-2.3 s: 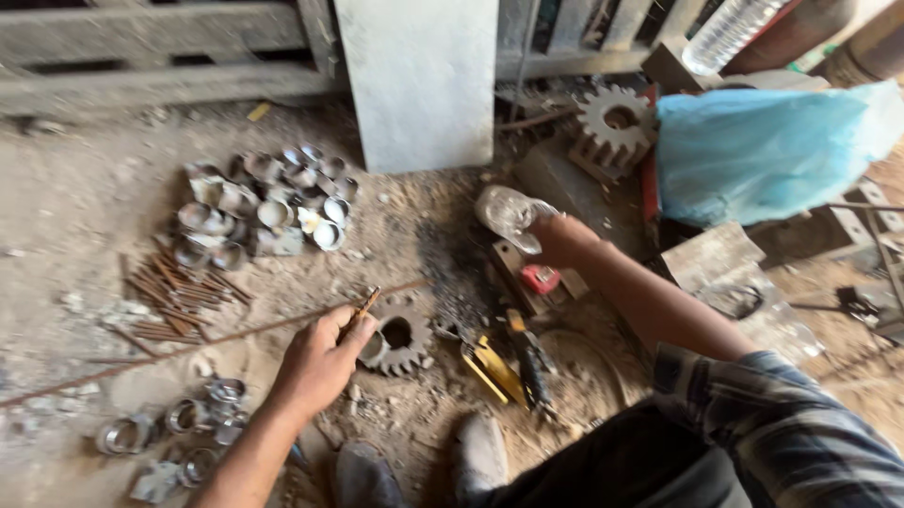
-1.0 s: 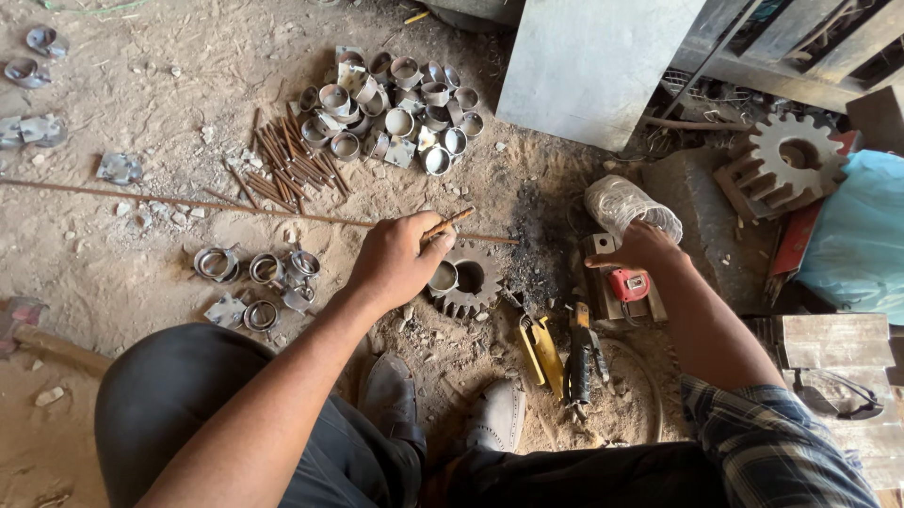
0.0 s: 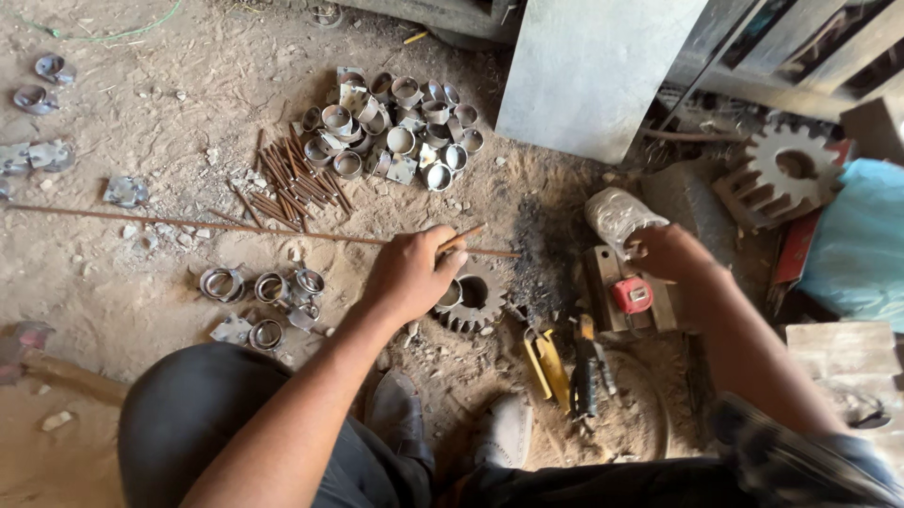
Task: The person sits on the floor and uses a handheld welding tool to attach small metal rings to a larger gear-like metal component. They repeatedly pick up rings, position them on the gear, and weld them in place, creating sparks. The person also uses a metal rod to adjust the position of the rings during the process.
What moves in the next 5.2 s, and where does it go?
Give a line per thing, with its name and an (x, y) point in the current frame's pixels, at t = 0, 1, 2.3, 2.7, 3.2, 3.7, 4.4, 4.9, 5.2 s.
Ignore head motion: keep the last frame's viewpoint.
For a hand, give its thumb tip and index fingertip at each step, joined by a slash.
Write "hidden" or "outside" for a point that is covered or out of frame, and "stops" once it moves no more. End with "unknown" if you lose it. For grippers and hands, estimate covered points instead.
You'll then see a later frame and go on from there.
short rusty metal rod: (456, 240) (507, 287) (523, 258) (529, 258) (536, 275) (550, 274) (587, 273) (580, 274) (574, 267)
wide metal pipe collar: (448, 294) hidden (441, 283) (479, 271) (501, 281) (507, 276) (510, 274) (507, 273) (502, 265)
thin small metal ring: hidden (527, 291) (532, 259) (525, 260) (500, 282) (502, 278) (501, 276) (500, 275) (493, 268)
left hand: (464, 254)/(456, 253) (492, 286)/(513, 281) (444, 309)/(435, 258) (485, 294)/(477, 247) (506, 308)/(500, 254) (515, 307)/(510, 243) (513, 303)/(505, 257) (511, 303)/(504, 255) (510, 298)/(497, 251)
right hand: (623, 263)/(626, 244) (535, 280)/(526, 268) (569, 259)/(560, 258) (563, 259)/(556, 256) (561, 279)/(558, 274) (578, 280)/(575, 274) (641, 268)/(635, 265) (632, 265)/(626, 266) (624, 264)/(620, 263)

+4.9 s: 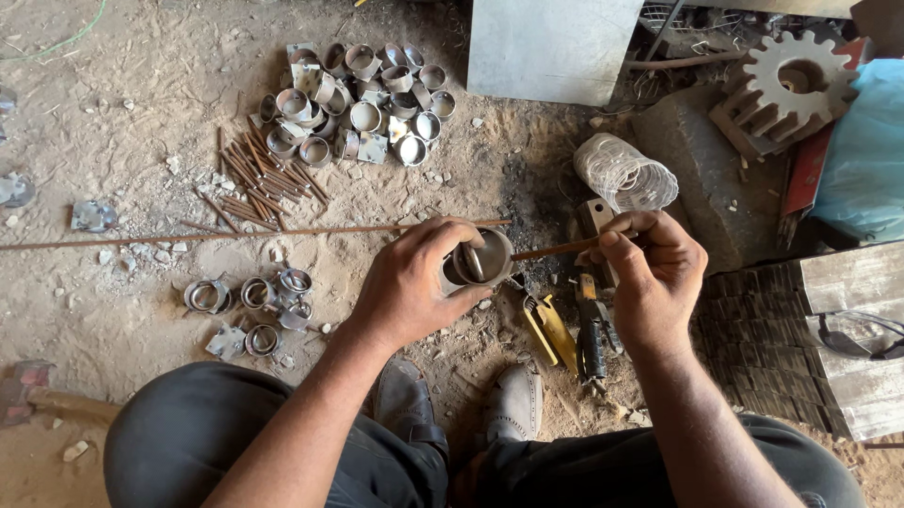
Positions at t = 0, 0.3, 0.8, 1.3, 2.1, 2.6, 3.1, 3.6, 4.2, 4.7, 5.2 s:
short rusty metal rod: (557, 250) (549, 243) (539, 241) (543, 231) (530, 241) (526, 242) (513, 249) (512, 249) (514, 251) (513, 251) (505, 260)
wide metal pipe collar: (482, 257) (475, 249) (466, 246) (466, 239) (466, 237) (467, 238) (476, 243) (477, 243) (479, 244) (477, 246) (473, 254)
thin small metal ring: (472, 261) (463, 255) (456, 250) (455, 244) (464, 241) (465, 242) (475, 248) (474, 247) (476, 248) (476, 250) (470, 257)
left hand: (489, 289)/(473, 240) (486, 284)/(465, 236) (475, 275)/(454, 229) (473, 269)/(456, 220) (470, 270)/(450, 221) (475, 273)/(456, 200) (484, 280)/(461, 202) (484, 281)/(463, 203) (487, 283)/(463, 204) (486, 284)/(467, 208) (479, 293)/(456, 199)
right hand: (611, 234)/(605, 236) (603, 234)/(599, 233) (594, 232)/(583, 235) (597, 220)/(588, 222) (576, 240)/(563, 238) (573, 243)/(557, 243) (558, 252)/(545, 246) (558, 251)/(543, 248) (561, 252)/(545, 250) (557, 252)/(543, 252) (543, 270)/(535, 264)

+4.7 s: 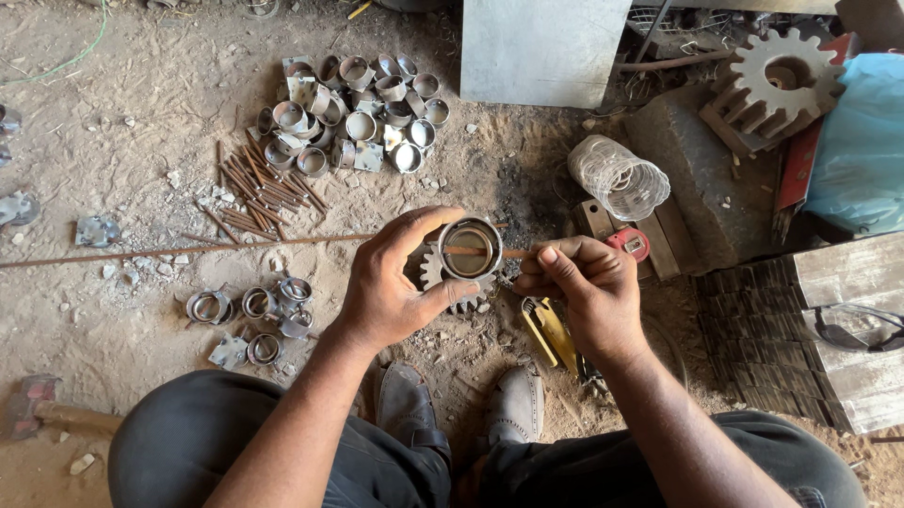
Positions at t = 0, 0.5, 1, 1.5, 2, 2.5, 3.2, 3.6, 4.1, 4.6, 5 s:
short rusty metal rod: (506, 253) (498, 262) (467, 265) (474, 268) (465, 257) (460, 255) (455, 254) (463, 259) (466, 252) (473, 245) (475, 247)
wide metal pipe collar: (469, 248) (465, 256) (462, 259) (472, 260) (468, 254) (437, 250) (459, 254) (456, 250) (456, 245) (478, 245) (482, 249)
left hand: (479, 286)/(457, 212) (472, 295)/(447, 203) (461, 298)/(444, 197) (471, 295)/(473, 208) (470, 260)/(456, 214) (437, 259)/(429, 237) (454, 253)/(445, 245) (457, 246)/(458, 239) (452, 241)/(457, 233) (465, 252)/(472, 234) (472, 257)/(477, 239)
right hand: (550, 252)/(536, 253) (536, 270)/(528, 265) (523, 284)/(509, 273) (498, 299)/(490, 280) (491, 293)/(485, 281) (508, 281)/(515, 245) (512, 280)/(515, 253) (502, 289)/(497, 267) (526, 264)/(509, 256) (513, 271)/(509, 259) (514, 277)/(512, 265)

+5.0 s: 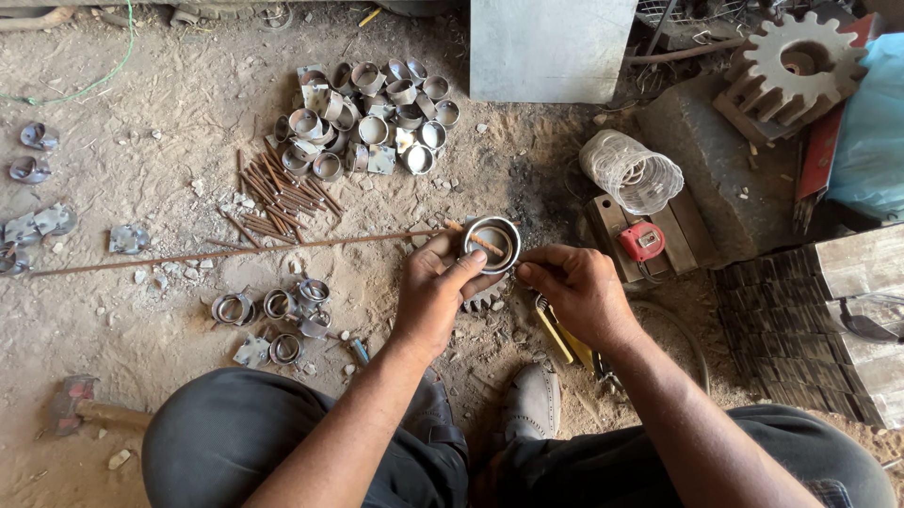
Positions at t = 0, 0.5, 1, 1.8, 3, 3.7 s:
short rusty metal rod: (483, 244) (483, 244) (481, 243) (498, 260) hidden (458, 243)
wide metal pipe collar: (490, 246) (487, 244) (485, 240) (497, 257) (471, 253) (456, 242)
thin small metal ring: (489, 247) (486, 246) (484, 243) (497, 260) (472, 255) (457, 244)
left hand: (480, 254)/(485, 236) (476, 251)/(482, 233) (469, 248)/(480, 231) (487, 261)/(494, 252) (466, 258)/(457, 244) (455, 245)/(445, 233)
right hand: (522, 272)/(521, 261) (532, 260)/(526, 251) (527, 264)/(522, 264) (487, 292)/(502, 220) (493, 269)/(500, 211) (483, 322)/(486, 303)

